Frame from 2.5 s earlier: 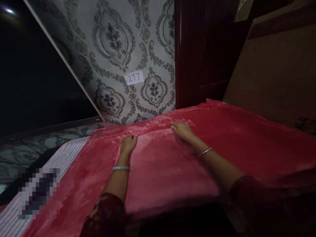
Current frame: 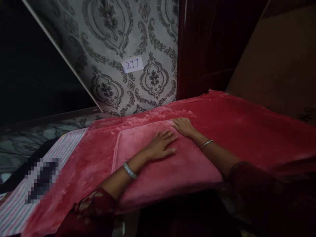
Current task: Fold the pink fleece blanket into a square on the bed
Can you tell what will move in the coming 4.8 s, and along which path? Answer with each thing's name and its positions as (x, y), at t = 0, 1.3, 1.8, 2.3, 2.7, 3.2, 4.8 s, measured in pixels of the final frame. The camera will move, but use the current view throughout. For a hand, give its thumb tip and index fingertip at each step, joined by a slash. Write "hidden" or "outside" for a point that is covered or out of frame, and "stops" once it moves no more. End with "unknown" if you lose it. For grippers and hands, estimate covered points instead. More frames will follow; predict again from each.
small pink fleece blanket: (160, 161) (160, 161) (161, 161) (160, 166) hidden (177, 161) (163, 149)
left hand: (175, 151)/(177, 136) (141, 139)/(138, 131) unknown
right hand: (171, 124)/(170, 121) (171, 124)/(170, 122) (180, 120)/(182, 114) (181, 121)/(181, 124) (202, 85)/(201, 81) (225, 149)/(223, 143) (203, 102)/(200, 99)

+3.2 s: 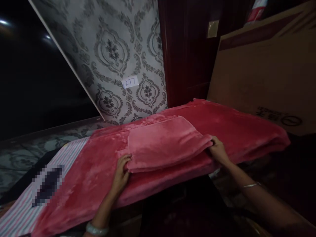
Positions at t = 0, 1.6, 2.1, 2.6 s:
small pink fleece blanket: (165, 144) (151, 121) (171, 148) (170, 143)
left hand: (132, 166)/(129, 159) (122, 135)/(120, 131) (140, 141)/(138, 143) unknown
right hand: (205, 141)/(204, 137) (184, 107)/(183, 105) (190, 123)/(188, 124) (191, 128)/(186, 127)

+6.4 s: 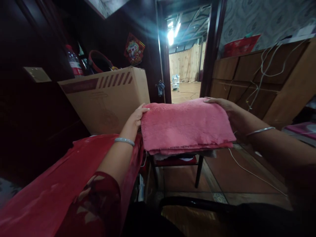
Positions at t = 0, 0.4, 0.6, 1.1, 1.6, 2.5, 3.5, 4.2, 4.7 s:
small pink fleece blanket: (186, 126) (187, 129) (188, 129) (183, 135) (183, 135) (183, 135) (183, 135) (183, 135) hidden
left hand: (150, 111)/(147, 103) (153, 115)/(151, 109) (151, 114)/(148, 111) (179, 116)/(172, 107) (175, 120)/(170, 111) (152, 158)/(158, 154) outside outside outside

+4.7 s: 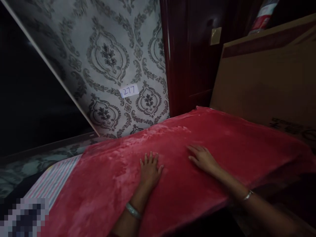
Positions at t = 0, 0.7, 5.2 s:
large red fleece blanket: (165, 171) (165, 171) (174, 179)
left hand: (161, 165)/(157, 154) (146, 143)/(143, 138) outside
right hand: (189, 156)/(185, 146) (180, 128)/(179, 125) unknown

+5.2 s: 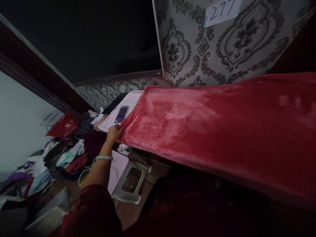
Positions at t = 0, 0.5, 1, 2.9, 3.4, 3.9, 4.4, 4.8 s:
large red fleece blanket: (227, 128) (211, 127) (234, 125) stops
left hand: (123, 127)/(121, 129) (118, 128)/(118, 130) (154, 117)/(153, 110) (219, 122)/(223, 112) (174, 109)/(165, 104) (195, 117)/(192, 109) (174, 108)/(177, 107) (170, 109)/(171, 108)

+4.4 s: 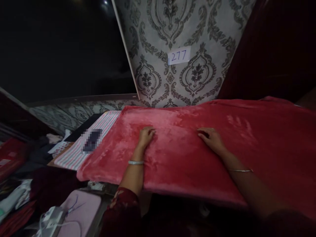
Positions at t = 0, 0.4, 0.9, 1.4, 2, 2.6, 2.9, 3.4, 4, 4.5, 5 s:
left hand: (154, 131)/(156, 129) (150, 132)/(151, 131) (149, 130)/(150, 132) (145, 126)/(148, 128) (145, 124)/(146, 123) (146, 124)/(146, 125) (145, 123)/(146, 123) (145, 122)/(146, 123) (152, 127)/(151, 130) (128, 133)/(132, 132) (125, 131)/(128, 130)
right hand: (199, 134)/(196, 131) (200, 133)/(197, 133) (202, 131)/(199, 133) (205, 129)/(202, 131) (195, 133)/(195, 132) (196, 134)/(195, 135) (196, 134)/(197, 134) (196, 135)/(195, 137) (194, 139)/(197, 141) stops

